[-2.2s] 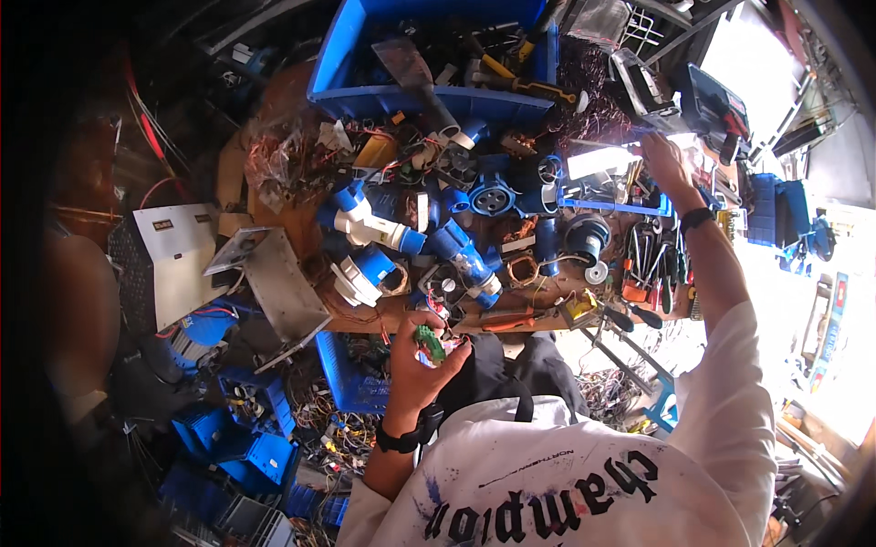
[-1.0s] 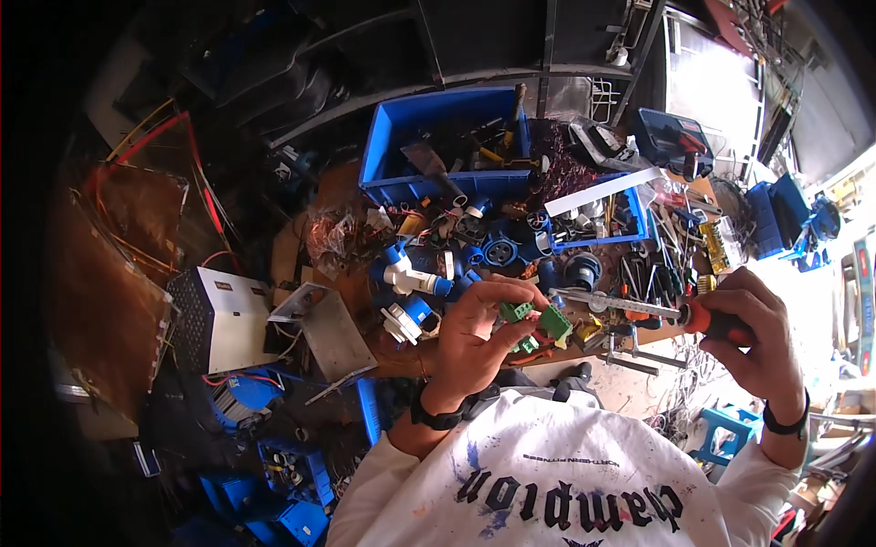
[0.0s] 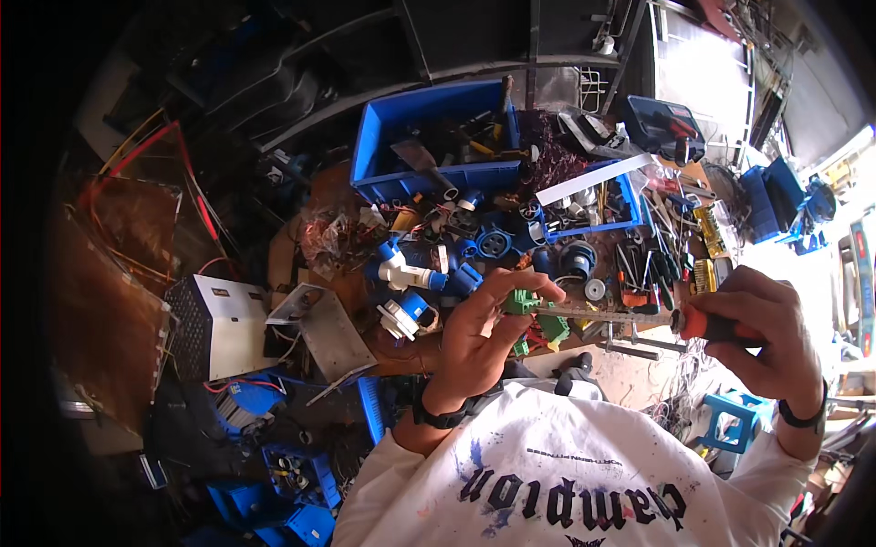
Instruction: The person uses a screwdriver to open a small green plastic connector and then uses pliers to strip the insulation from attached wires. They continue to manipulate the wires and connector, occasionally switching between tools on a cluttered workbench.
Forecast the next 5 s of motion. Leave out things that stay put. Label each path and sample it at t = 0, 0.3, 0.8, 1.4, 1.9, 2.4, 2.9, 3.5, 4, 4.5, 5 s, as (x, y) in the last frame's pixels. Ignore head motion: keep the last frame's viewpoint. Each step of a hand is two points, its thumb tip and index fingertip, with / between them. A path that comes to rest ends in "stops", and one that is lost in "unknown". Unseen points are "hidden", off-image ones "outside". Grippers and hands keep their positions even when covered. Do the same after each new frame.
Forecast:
pink wire harness with green connectors: (537, 320) (540, 325) (543, 324) (523, 303) (552, 285) (579, 290) (549, 278) (558, 301) (565, 312) (573, 311) (572, 321)
orange and black screwdriver: (677, 321) (681, 327) (683, 336) (701, 305) (625, 265) (619, 258) (700, 259) (724, 319) (682, 331) (692, 323) (678, 298)
left hand: (529, 313)/(542, 276) (534, 317)/(548, 280) (536, 320)/(545, 279) (514, 289)/(521, 267) (552, 290)/(546, 273) (585, 296)/(582, 274) (537, 283)/(539, 273) (538, 290)/(532, 281) (549, 301)/(540, 294) (555, 308)/(546, 300) (551, 331)/(537, 324)
right hand: (715, 345)/(705, 301) (719, 361)/(711, 311) (718, 361)/(714, 319) (727, 340)/(722, 303) (623, 307)/(622, 285) (612, 293)/(615, 273) (700, 290)/(698, 274) (724, 331)/(722, 328) (682, 343)/(678, 335) (699, 336)/(696, 325) (701, 303)/(689, 289)

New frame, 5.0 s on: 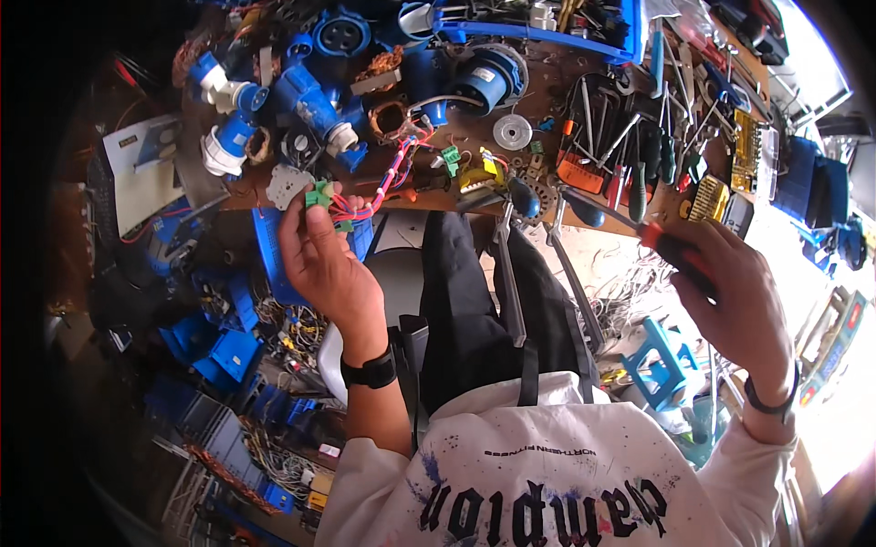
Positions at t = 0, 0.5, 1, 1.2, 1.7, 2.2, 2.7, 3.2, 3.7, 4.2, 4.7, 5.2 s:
pink wire harness with green connectors: (382, 189) (366, 196) (377, 186) (338, 189) (301, 195) (271, 195) (232, 262) (245, 261) (236, 281) (241, 246) (249, 208) (251, 198)
orange and black screwdriver: (646, 234) (571, 218) (585, 253) (589, 255) (622, 261) (673, 254) (669, 198) (662, 192) (660, 192) (651, 192) (666, 187) (666, 187)
left hand: (309, 211)/(306, 186) (300, 221)/(296, 198) (289, 219)/(288, 192) (230, 241)/(240, 210) (190, 264)/(197, 230) (143, 291)/(149, 248) (150, 363)/(147, 329) (158, 358)/(158, 323) (162, 369)/(162, 341) (145, 326)/(148, 294) (120, 294)/(126, 255) (104, 293)/(112, 246)
right hand: (688, 278)/(678, 234) (610, 245)/(607, 220) (605, 287)/(608, 263) (609, 289)/(611, 266) (634, 288)/(635, 280) (665, 284)/(666, 267) (659, 221)/(665, 213) (649, 204)/(666, 198) (649, 206)/(661, 202) (635, 213)/(653, 204) (676, 183)/(686, 184) (680, 182)/(680, 184)

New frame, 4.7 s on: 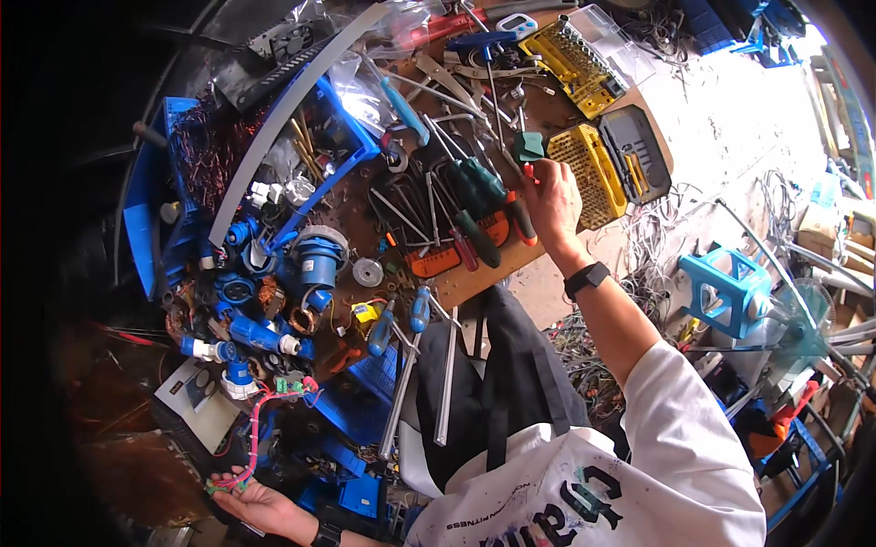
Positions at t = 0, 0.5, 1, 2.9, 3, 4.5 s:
pink wire harness with green connectors: (255, 431) (249, 429) (253, 425) (248, 338) (248, 337) (286, 310)
small red-handled screwdriver: (528, 170) (529, 168) (534, 189) stops
left hand: (215, 494)/(210, 477) (205, 495)/(200, 476) (206, 489)/(200, 471) (162, 382)/(161, 359) (162, 377)/(161, 354) (200, 349)/(199, 327)
right hand: (527, 178)/(538, 168) (533, 172)/(538, 169) (536, 202)/(543, 192) (589, 263)/(593, 258) (589, 264)/(593, 260) (593, 269)/(592, 266)

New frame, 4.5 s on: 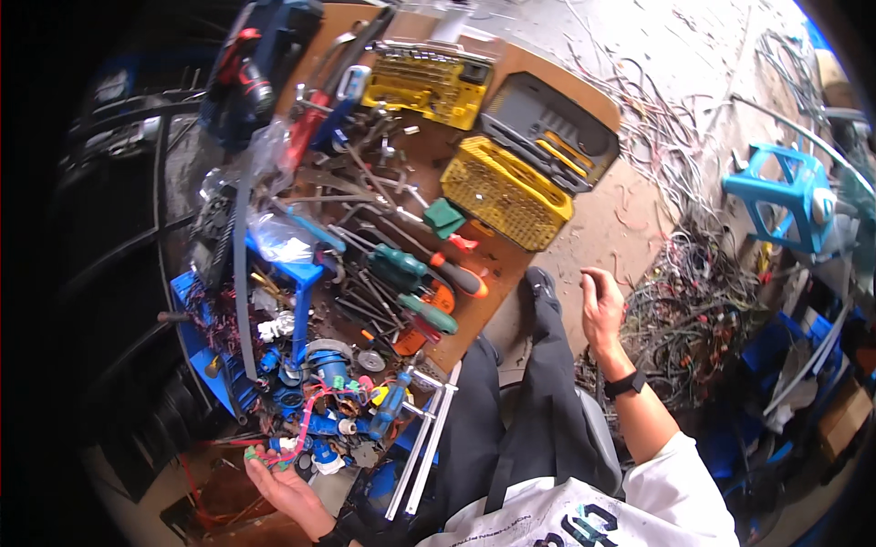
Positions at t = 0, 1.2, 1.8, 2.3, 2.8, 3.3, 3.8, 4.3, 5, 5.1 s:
pink wire harness with green connectors: (305, 417) (315, 437) (326, 458) (343, 463) stops
dark green and black screwdriver: (401, 260) (401, 260) (401, 260) (405, 246) (427, 218) (418, 244) (409, 227) (431, 232) (429, 244) (429, 244)
dark green and black screwdriver: (391, 273) (391, 273) (391, 273) (391, 273) (391, 273) (391, 273) (376, 237) (402, 269) stops
light green and grey screwdriver: (427, 313) (427, 313) (427, 313) (427, 313) (427, 313) (427, 313) (427, 313) (427, 313) (430, 295) (431, 289)
left hand: (251, 462)/(249, 446) (273, 485)/(272, 471) (298, 506)/(297, 495) (323, 515)/(320, 504) (326, 511)/(325, 500) stops
right hand: (586, 275)/(585, 271) (570, 275)/(568, 271) (471, 287)/(469, 277) (408, 262)/(405, 231) (421, 234)/(431, 217) (409, 262)/(415, 237) (395, 246)/(418, 232) (427, 263)/(438, 243) (452, 312)/(458, 290) (448, 303)/(456, 285)

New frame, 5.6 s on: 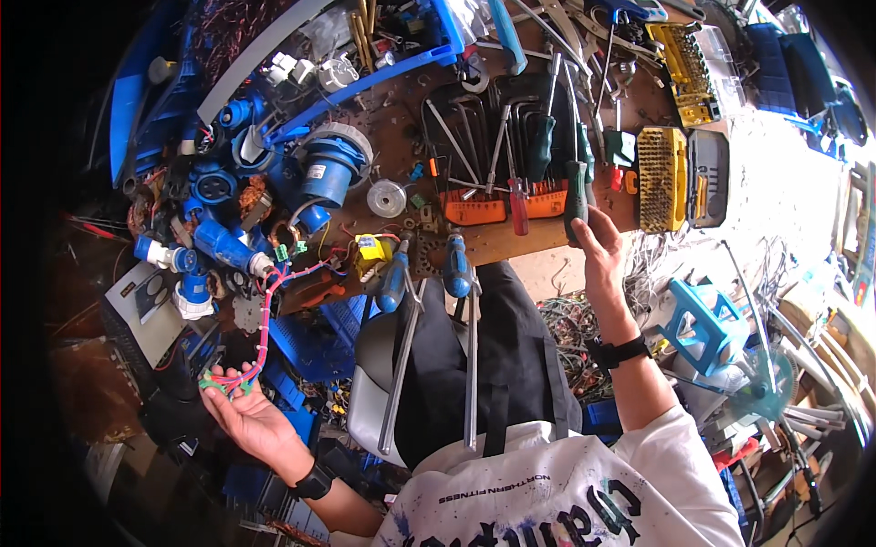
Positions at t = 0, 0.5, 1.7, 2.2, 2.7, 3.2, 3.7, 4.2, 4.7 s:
pink wire harness with green connectors: (266, 321) (266, 320) (266, 323) (266, 323) (266, 321) (262, 323) (247, 309) (230, 290) (237, 291)
light green and grey screwdriver: (576, 196) (562, 185) (558, 191) stops
left hand: (206, 394)/(207, 372) (207, 393)/(207, 369) (210, 392)/(208, 369) (212, 391)/(210, 368) (212, 391)/(210, 368) (204, 395)/(200, 372) (200, 353)/(196, 331) (202, 315)/(198, 293) (199, 314)/(201, 293)
right hand: (574, 220)/(578, 205) (552, 213)/(569, 201) (521, 229)/(516, 233) (536, 241)/(530, 241) (518, 227)/(517, 228) (534, 250)/(531, 243) (550, 294)/(546, 290) (520, 343)/(520, 338) (350, 325)/(352, 314)

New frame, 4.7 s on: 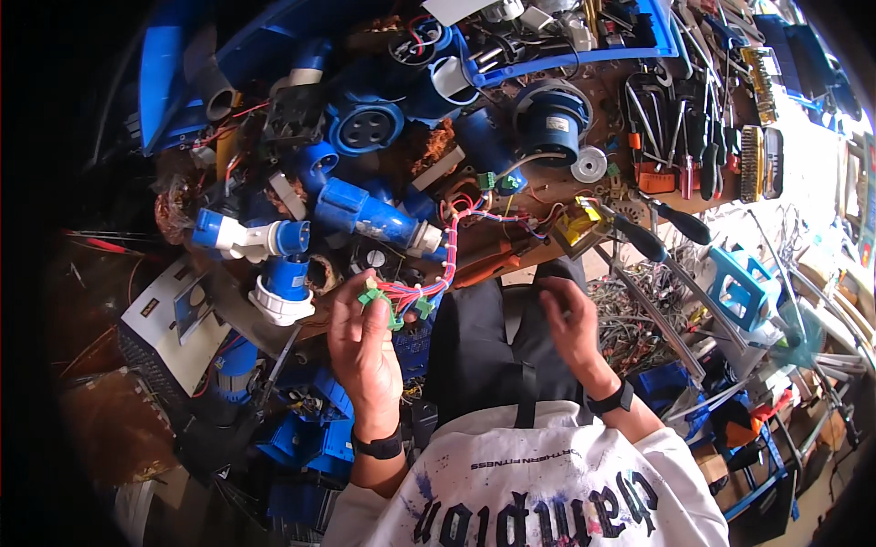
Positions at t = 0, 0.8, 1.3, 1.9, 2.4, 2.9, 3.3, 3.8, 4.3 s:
pink wire harness with green connectors: (450, 260) (439, 270) (430, 265) (401, 260) (376, 227) (375, 232) (374, 237) (378, 230) (373, 223)
orange-handled pliers: (493, 263) (492, 261) (513, 276) (523, 281) (525, 294) (508, 299) (519, 297) (520, 292) (531, 290)
left hand: (374, 302)/(365, 272) (372, 310)/(357, 284) (355, 297)/(346, 271) (327, 275)/(325, 255) (325, 210)/(325, 197) (334, 223)/(331, 203) (334, 224)/(330, 208) (354, 231)/(332, 203) (348, 223)/(327, 194)
right hand: (545, 295)/(544, 284) (496, 258)/(502, 263) (508, 273)/(511, 263) (524, 289)/(517, 266) (531, 306)/(530, 296) (523, 323)/(523, 309) (526, 322)/(523, 304) (537, 328)/(536, 304) (541, 329)/(543, 303)

